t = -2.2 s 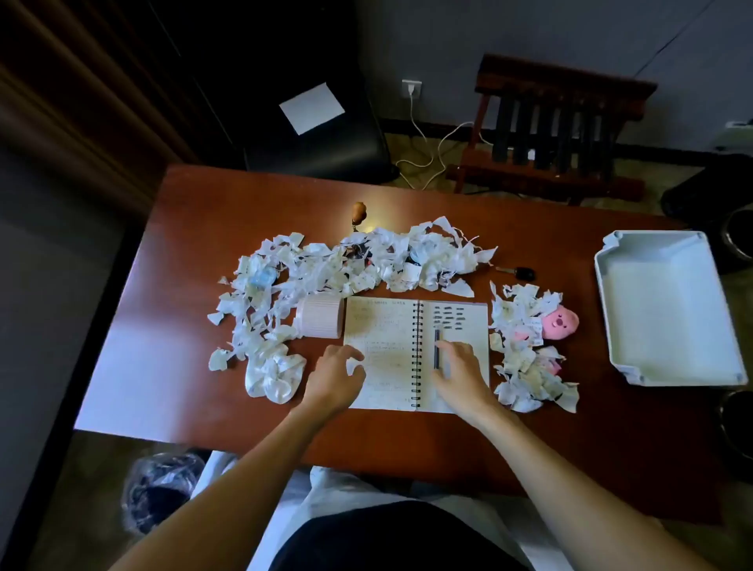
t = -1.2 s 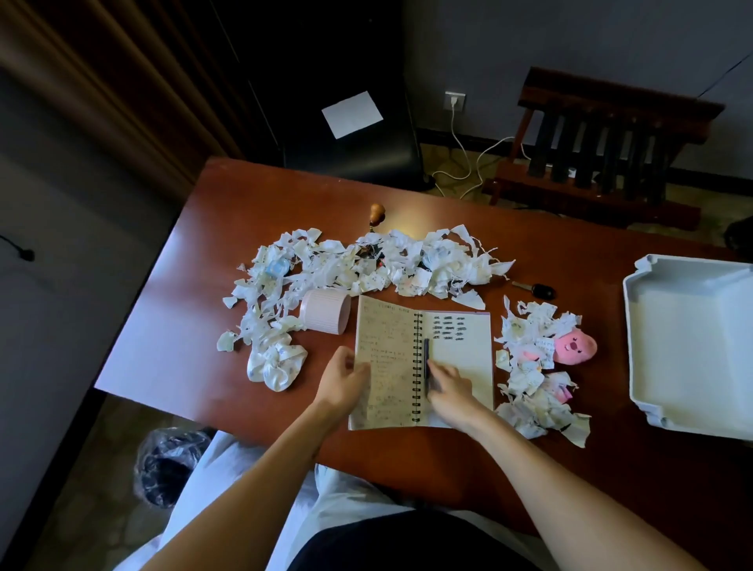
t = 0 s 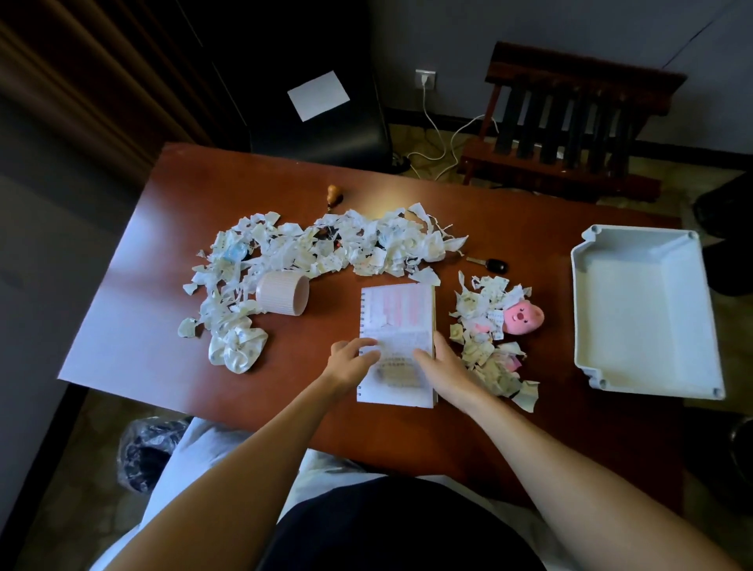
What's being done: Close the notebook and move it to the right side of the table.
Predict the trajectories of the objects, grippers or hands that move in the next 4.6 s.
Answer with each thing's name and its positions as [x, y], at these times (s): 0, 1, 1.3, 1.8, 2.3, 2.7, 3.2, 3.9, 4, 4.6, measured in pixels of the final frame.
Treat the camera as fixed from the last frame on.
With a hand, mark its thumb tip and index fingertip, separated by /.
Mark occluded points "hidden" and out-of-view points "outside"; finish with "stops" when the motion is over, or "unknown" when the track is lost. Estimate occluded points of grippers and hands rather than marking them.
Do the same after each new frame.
white spiral notebook: [398, 344] [383, 368] [414, 378] [507, 436] [566, 479] [590, 467] [588, 459] [611, 469] [609, 461] [609, 461]
left hand: [379, 352]/[378, 345] [376, 368]/[365, 354] [404, 376]/[402, 371] [479, 414]/[471, 408] [551, 450]/[552, 459] [585, 447]/[575, 441] [595, 446]/[587, 439] [550, 397]/[543, 385] [538, 386]/[533, 375] [431, 339]/[433, 326]
right hand: [416, 349]/[415, 335] [406, 364]/[413, 341] [441, 372]/[450, 356] [540, 442]/[553, 425] [608, 491]/[620, 474] [632, 479]/[642, 465] [627, 471]/[652, 459] [597, 431]/[608, 409] [580, 422]/[590, 398] [470, 348]/[473, 323]

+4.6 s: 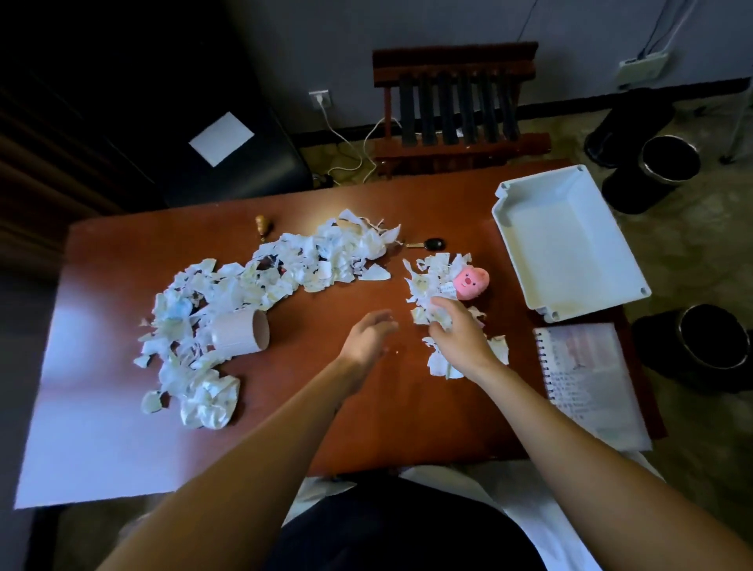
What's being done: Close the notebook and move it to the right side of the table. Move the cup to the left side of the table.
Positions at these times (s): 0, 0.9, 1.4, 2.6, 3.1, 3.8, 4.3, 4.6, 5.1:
pink ribbed cup: [241, 332] [240, 331] [251, 332] [131, 339] [70, 351] [74, 355] stops
left hand: [394, 325]/[393, 313] [223, 338]/[225, 307] [228, 343]/[246, 299] [109, 361]/[84, 327] [56, 367]/[18, 346] [65, 371]/[32, 350] [61, 386]/[6, 352] [66, 395]/[2, 368] [109, 397]/[80, 378]
right hand: [432, 321]/[428, 298] [265, 335]/[262, 302] [263, 341]/[268, 309] [99, 366]/[102, 319] [47, 373]/[44, 339] [57, 365]/[46, 339] [62, 357]/[62, 325] [71, 354]/[72, 332] [148, 344]/[127, 338]

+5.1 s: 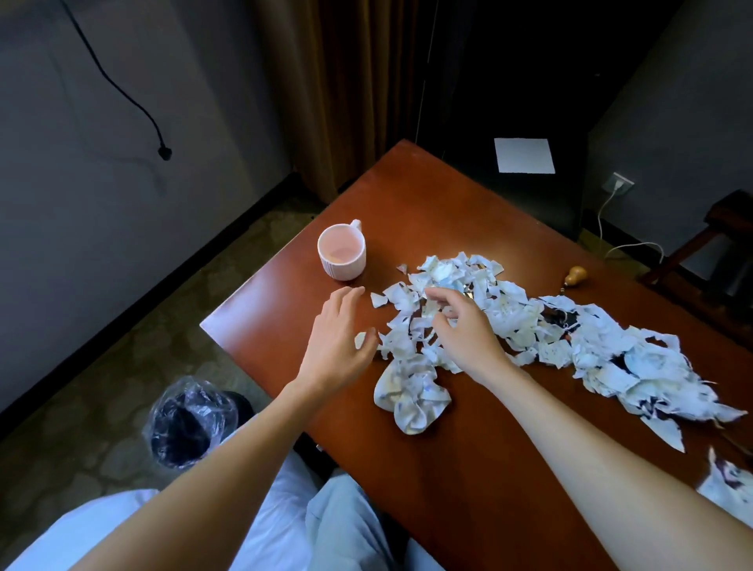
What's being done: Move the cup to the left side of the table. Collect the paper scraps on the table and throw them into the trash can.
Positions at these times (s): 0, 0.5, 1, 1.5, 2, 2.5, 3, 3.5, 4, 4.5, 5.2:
bunch of white paper scraps: [400, 316] [400, 316] [405, 341] [405, 315] [413, 309] [406, 319] [411, 323] [404, 319] [402, 314] [400, 322] [352, 341]
bunch of white paper scraps: [431, 333] [431, 333] [442, 364] [445, 350] [449, 357] [448, 353] [449, 358] [450, 351] [462, 357] [489, 369] [453, 391]
left hand: [371, 328]/[362, 288] [415, 359]/[414, 324] [405, 362]/[414, 343] [414, 345]/[421, 311] [421, 339]/[426, 313] [411, 338]/[409, 317] [425, 349]/[422, 326] [414, 332]/[404, 330] [384, 308]/[391, 306] [382, 307]/[389, 303] [332, 330]/[341, 323]
right hand: [438, 312]/[423, 290] [456, 334]/[446, 316] [457, 375]/[453, 353] [444, 366]/[463, 334] [454, 365]/[462, 346] [455, 362]/[463, 341] [448, 366]/[463, 337] [460, 364]/[463, 347] [480, 367]/[482, 352] [510, 380]/[519, 364] [471, 391]/[481, 370]

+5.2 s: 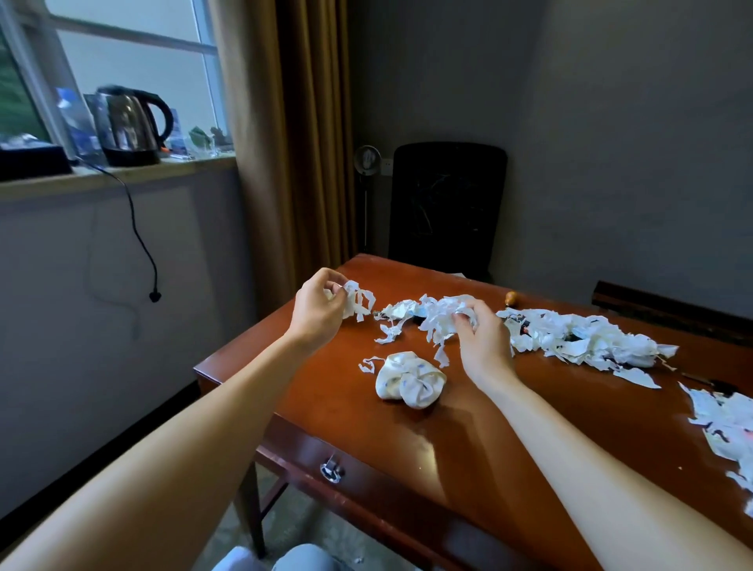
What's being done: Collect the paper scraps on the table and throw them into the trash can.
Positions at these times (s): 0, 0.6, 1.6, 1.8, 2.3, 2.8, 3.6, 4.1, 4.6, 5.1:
bunch of white paper scraps: [355, 300] [265, 328] [73, 504] [66, 541] outside outside outside outside outside hidden
bunch of white paper scraps: [445, 318] [342, 326] [137, 475] [122, 509] [129, 560] outside outside outside outside hidden
left hand: [340, 283]/[346, 280] [223, 321]/[233, 320] outside outside outside outside outside outside outside [103, 508]/[114, 483]
right hand: [459, 312]/[461, 304] [337, 323]/[336, 317] [93, 496]/[98, 510] [77, 528]/[82, 543] [78, 568]/[82, 567] outside outside outside [96, 570]/[83, 553] [150, 501]/[134, 472]

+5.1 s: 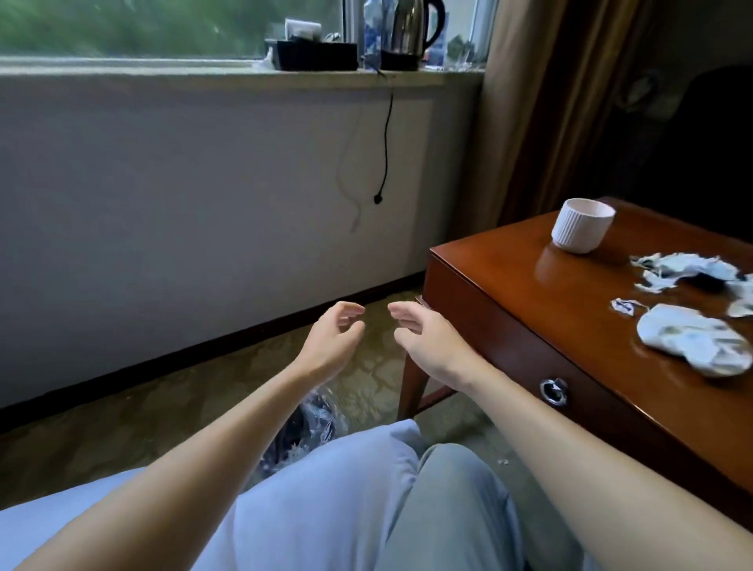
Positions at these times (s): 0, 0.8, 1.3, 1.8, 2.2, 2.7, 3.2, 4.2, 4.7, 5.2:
small bunch of white paper scraps: [741, 294] [741, 294] [741, 294] [741, 294] [741, 294] [730, 299] [721, 302] [728, 308] [734, 308] [737, 311]
left hand: [361, 323]/[367, 310] [581, 300]/[588, 283] [639, 303]/[654, 287] [661, 293]/[665, 282] [684, 281]/[681, 242] [677, 279]/[668, 270] [676, 278]/[676, 273] [677, 274]/[668, 277] [660, 271]/[658, 268] [654, 267]/[659, 272]
right hand: [398, 332]/[387, 306] [646, 311]/[629, 280] [728, 326]/[704, 293] outside [730, 294]/outside [740, 295]/[735, 286] [733, 294]/[736, 275] [739, 296]/[734, 285] [747, 296]/[751, 290] [744, 296]/[740, 301]

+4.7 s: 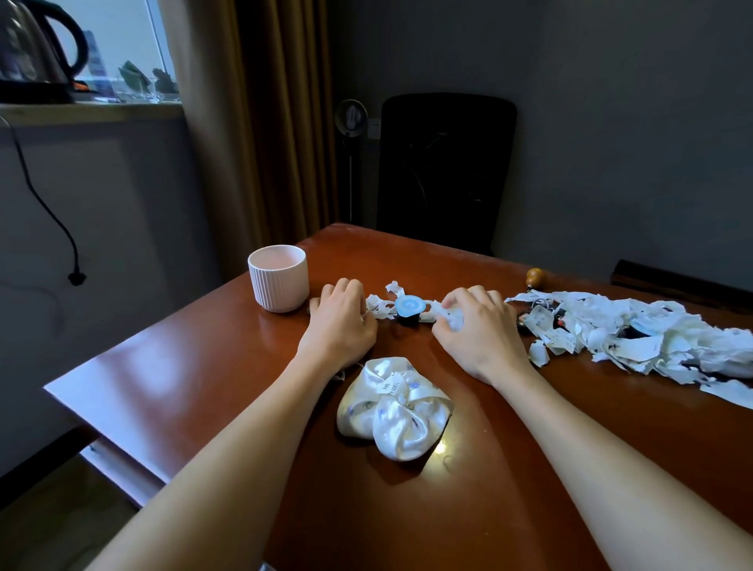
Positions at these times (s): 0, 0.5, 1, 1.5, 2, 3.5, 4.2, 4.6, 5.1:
small bunch of white paper scraps: [378, 306] [376, 306] [377, 307] [376, 309] [363, 301] [364, 339] [349, 347] [334, 347] [323, 341]
small bunch of white paper scraps: [447, 316] [449, 318] [452, 316] [453, 306] [457, 300] [450, 330] [453, 334] [451, 335] [449, 339]
left hand: [366, 311]/[364, 308] [359, 309]/[366, 311] [378, 309]/[364, 305] [367, 316]/[370, 315] [346, 311]/[356, 306] [369, 348]/[368, 315] [344, 338]/[337, 346] [341, 348]/[332, 355] [321, 330]/[316, 319]
right hand: [440, 316]/[443, 306] [437, 316]/[438, 320] [451, 311]/[452, 313] [457, 302]/[456, 306] [463, 299]/[465, 304] [437, 341]/[453, 304] [462, 334]/[465, 339] [450, 341]/[458, 337] [451, 340]/[465, 350]

